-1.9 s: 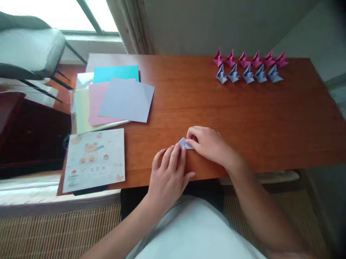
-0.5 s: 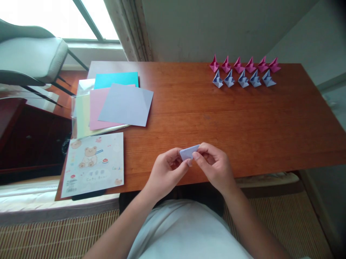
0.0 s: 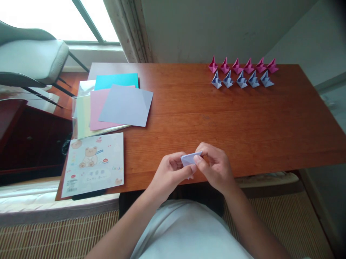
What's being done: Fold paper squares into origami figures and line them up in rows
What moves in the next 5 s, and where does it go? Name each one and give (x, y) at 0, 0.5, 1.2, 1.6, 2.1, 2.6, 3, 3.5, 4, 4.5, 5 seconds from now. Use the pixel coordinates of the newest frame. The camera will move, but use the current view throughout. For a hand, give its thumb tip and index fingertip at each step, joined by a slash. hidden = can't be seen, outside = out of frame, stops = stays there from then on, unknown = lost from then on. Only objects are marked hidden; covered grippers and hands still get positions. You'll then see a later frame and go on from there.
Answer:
folded lavender origami paper: (190, 160) (191, 162) (193, 151) (194, 148) (193, 142) (194, 144) (197, 146) (198, 147) (189, 147) (186, 149) (185, 149)
left hand: (202, 167)/(192, 173) (196, 161)/(193, 173) (197, 159)/(194, 166) (194, 155)/(195, 161) (192, 144)/(189, 144) (190, 149)/(190, 140) (192, 154)/(194, 141) (194, 158)/(195, 140) (188, 154)/(193, 141) (182, 150)/(189, 138) (191, 156)/(190, 143)
right hand: (195, 157)/(200, 167) (194, 157)/(198, 168) (199, 148)/(203, 159) (201, 146)/(204, 157) (199, 149)/(193, 147) (197, 148)/(193, 149) (195, 150)/(192, 146) (200, 149)/(194, 143) (195, 154)/(187, 143) (196, 152)/(185, 146) (195, 151)/(188, 145)

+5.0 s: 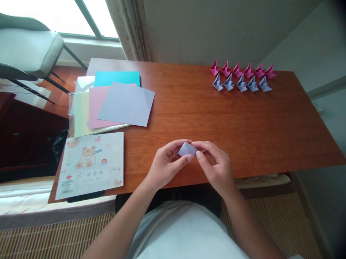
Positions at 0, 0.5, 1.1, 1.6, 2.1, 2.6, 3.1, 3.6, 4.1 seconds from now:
left hand: (194, 158)/(192, 144) (196, 157)/(192, 156) (196, 158)/(191, 160) (197, 159)/(193, 161) (191, 152)/(189, 158) stops
right hand: (197, 153)/(191, 146) (196, 148)/(194, 146) (194, 151)/(191, 150) (194, 148)/(195, 153) (192, 149)/(190, 152) (190, 152)/(189, 154) (192, 152)/(191, 154) (191, 148)/(191, 153) (192, 147)/(190, 149)

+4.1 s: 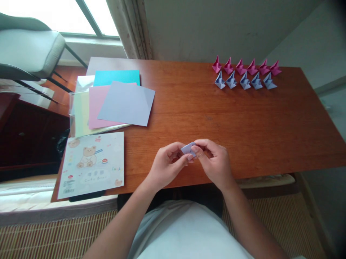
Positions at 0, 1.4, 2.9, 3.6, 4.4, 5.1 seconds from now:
folded lavender origami paper: (189, 150) (187, 151) (180, 149) (183, 152) stops
left hand: (195, 156)/(191, 158) (185, 151)/(186, 148) (173, 157)/(180, 151) (179, 158)/(182, 155) stops
right hand: (192, 147)/(191, 149) (191, 150)/(188, 148) (185, 156)/(183, 154) (190, 159)/(183, 155) (188, 157)/(183, 154) (187, 155)/(184, 156)

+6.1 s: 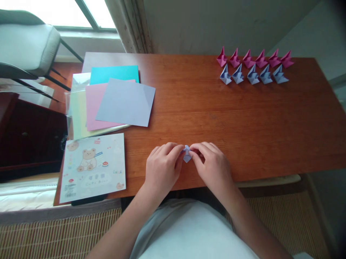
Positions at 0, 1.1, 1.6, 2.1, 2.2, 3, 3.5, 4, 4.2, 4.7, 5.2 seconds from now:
folded lavender origami paper: (187, 154) (187, 154) (187, 154) (186, 155) (187, 154) (188, 154) (188, 155) (191, 154) (190, 160) (194, 162) (195, 155)
left hand: (183, 152)/(183, 150) (183, 154)/(183, 153) (181, 155)/(182, 155) (179, 154)/(178, 157) (178, 154)/(178, 157) (184, 150)/(185, 150) (185, 151)/(185, 151) (186, 154)/(186, 147) (184, 153)/(186, 149) (194, 159)/(196, 157) (198, 158)/(196, 155)
right hand: (191, 152)/(190, 152) (191, 151)/(189, 151) (192, 152)/(188, 154) (192, 152)/(189, 155) (192, 152)/(189, 155) (192, 152)/(191, 155) (192, 151)/(190, 152) (198, 154)/(195, 157) (200, 163)/(195, 163) (207, 158)/(204, 156) (201, 159)/(199, 164)

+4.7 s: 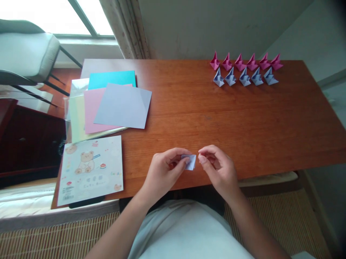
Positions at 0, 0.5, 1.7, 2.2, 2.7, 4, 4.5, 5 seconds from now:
folded lavender origami paper: (190, 162) (191, 155) (192, 160) (191, 156) stops
left hand: (190, 159)/(191, 158) (193, 158)/(192, 155) (195, 159)/(196, 160) (193, 152)/(194, 158) (191, 152)/(193, 163) (193, 154)/(192, 156) (196, 162)/(194, 156) (195, 157)/(193, 156)
right hand: (202, 158)/(199, 156) (197, 159)/(194, 163) (199, 153)/(195, 152) (196, 158)/(193, 156) (195, 159)/(191, 159) (197, 159)/(194, 160) (196, 156)/(197, 152) (196, 155)/(194, 157)

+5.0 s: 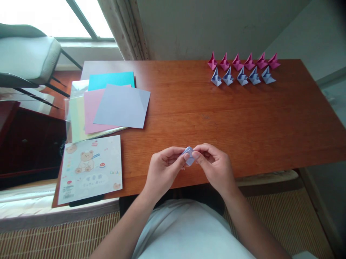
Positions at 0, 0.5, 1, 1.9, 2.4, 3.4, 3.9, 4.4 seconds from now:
left hand: (192, 155)/(191, 154) (190, 155)/(191, 151) (192, 156)/(190, 154) (191, 153)/(189, 155) (195, 158)/(188, 162) (186, 151)/(186, 159) (192, 154)/(187, 159) (193, 157)/(187, 167)
right hand: (193, 153)/(192, 155) (194, 152)/(190, 150) (193, 153)/(189, 152) (190, 155)/(191, 163) (192, 154)/(193, 165) (193, 153)/(193, 165) (192, 154)/(198, 166) (193, 156)/(198, 167)

